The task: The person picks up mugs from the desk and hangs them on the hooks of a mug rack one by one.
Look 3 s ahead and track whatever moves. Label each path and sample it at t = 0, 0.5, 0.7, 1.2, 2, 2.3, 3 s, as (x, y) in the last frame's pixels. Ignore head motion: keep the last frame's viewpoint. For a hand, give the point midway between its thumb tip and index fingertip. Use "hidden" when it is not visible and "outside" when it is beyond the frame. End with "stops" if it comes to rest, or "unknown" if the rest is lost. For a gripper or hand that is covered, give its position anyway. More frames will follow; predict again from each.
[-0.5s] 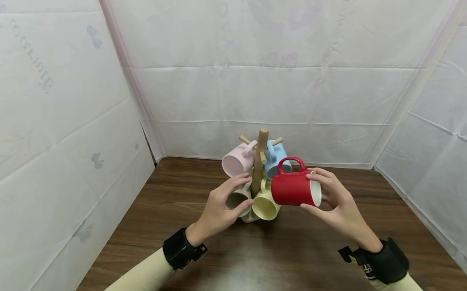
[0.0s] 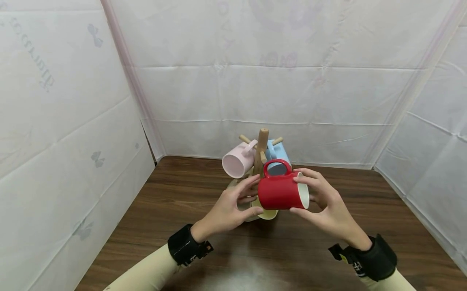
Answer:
red mug with white interior: (283, 192) (278, 193) (276, 192) (275, 191) (269, 183) (269, 181) (266, 178)
left hand: (256, 195) (257, 196) (256, 195) (254, 195) (249, 186) (248, 184) (247, 180)
right hand: (290, 198) (286, 199) (284, 198) (283, 196) (278, 188) (276, 185) (272, 181)

